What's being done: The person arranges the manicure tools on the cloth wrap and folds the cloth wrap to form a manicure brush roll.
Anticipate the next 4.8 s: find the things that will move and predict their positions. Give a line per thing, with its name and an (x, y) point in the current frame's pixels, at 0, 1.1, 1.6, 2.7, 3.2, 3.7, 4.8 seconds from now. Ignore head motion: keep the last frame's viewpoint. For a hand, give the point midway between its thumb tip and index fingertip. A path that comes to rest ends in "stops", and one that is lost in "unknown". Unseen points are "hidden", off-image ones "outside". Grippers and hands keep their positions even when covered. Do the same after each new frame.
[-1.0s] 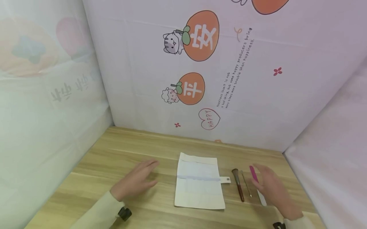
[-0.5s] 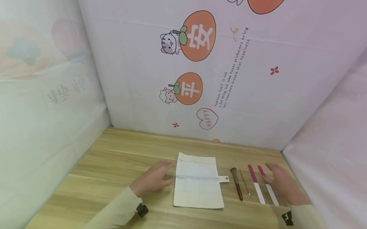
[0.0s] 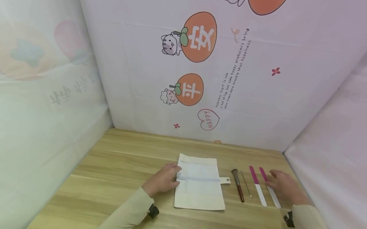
pink and white nail file: (270, 187) (270, 187) (269, 186) (270, 186) (266, 180) (243, 171) (191, 157)
right hand: (271, 178) (272, 184) (271, 181) (274, 185) (272, 179) (247, 170) (197, 155)

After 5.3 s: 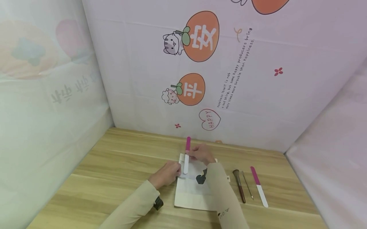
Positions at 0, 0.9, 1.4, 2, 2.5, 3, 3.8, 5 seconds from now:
pink and white nail file: (187, 155) (184, 165) (183, 172) (182, 172) (183, 173) (183, 178) (183, 179) (183, 184)
right hand: (191, 154) (188, 164) (187, 170) (186, 165) (188, 165) (189, 170) (190, 169) (241, 165)

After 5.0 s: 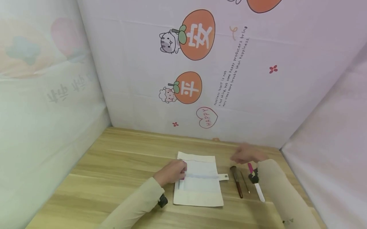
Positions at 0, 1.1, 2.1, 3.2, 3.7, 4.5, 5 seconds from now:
pink and white nail file: (256, 183) (256, 183) (255, 182) (239, 161) (219, 153) (195, 150) (192, 154)
right hand: (238, 161) (260, 179) (258, 177) (241, 156) (221, 148) (199, 145) (197, 149)

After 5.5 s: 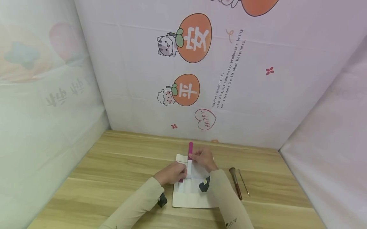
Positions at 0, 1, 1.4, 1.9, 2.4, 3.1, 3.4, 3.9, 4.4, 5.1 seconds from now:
pink and white nail file: (190, 160) (188, 174) (189, 173) (189, 173) (188, 177) (189, 177) (189, 179) stops
left hand: (188, 177) (188, 176) (188, 176) (189, 176) (188, 176) (188, 176) (189, 176) (190, 177) (194, 177) (199, 179)
right hand: (195, 156) (194, 166) (194, 163) (195, 163) (194, 168) (195, 164) (195, 167) (204, 166) (232, 166) (241, 176)

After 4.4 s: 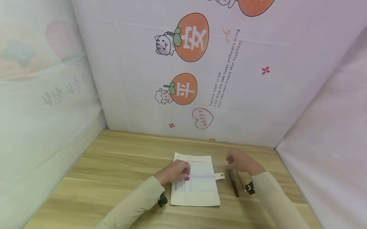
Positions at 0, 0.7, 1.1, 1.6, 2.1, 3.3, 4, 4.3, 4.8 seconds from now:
brown-handled brush: (233, 182) (233, 182) (234, 182) (233, 173) (216, 163) (193, 159) (192, 171) (192, 175) (192, 175)
right hand: (229, 164) (238, 174) (237, 174) (236, 166) (220, 156) (197, 153) (196, 163) stops

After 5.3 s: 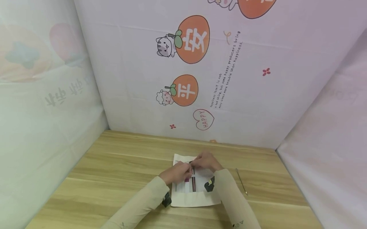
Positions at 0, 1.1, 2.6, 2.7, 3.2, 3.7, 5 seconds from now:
thin metal cuticle pusher: (241, 181) (241, 181) (241, 181) (241, 181) (241, 182) (241, 181) (223, 159)
left hand: (193, 176) (193, 175) (200, 176) (200, 177) (201, 177) (200, 177) (198, 175)
right hand: (196, 165) (196, 169) (248, 171) (249, 173) (242, 173) (244, 172) (226, 151)

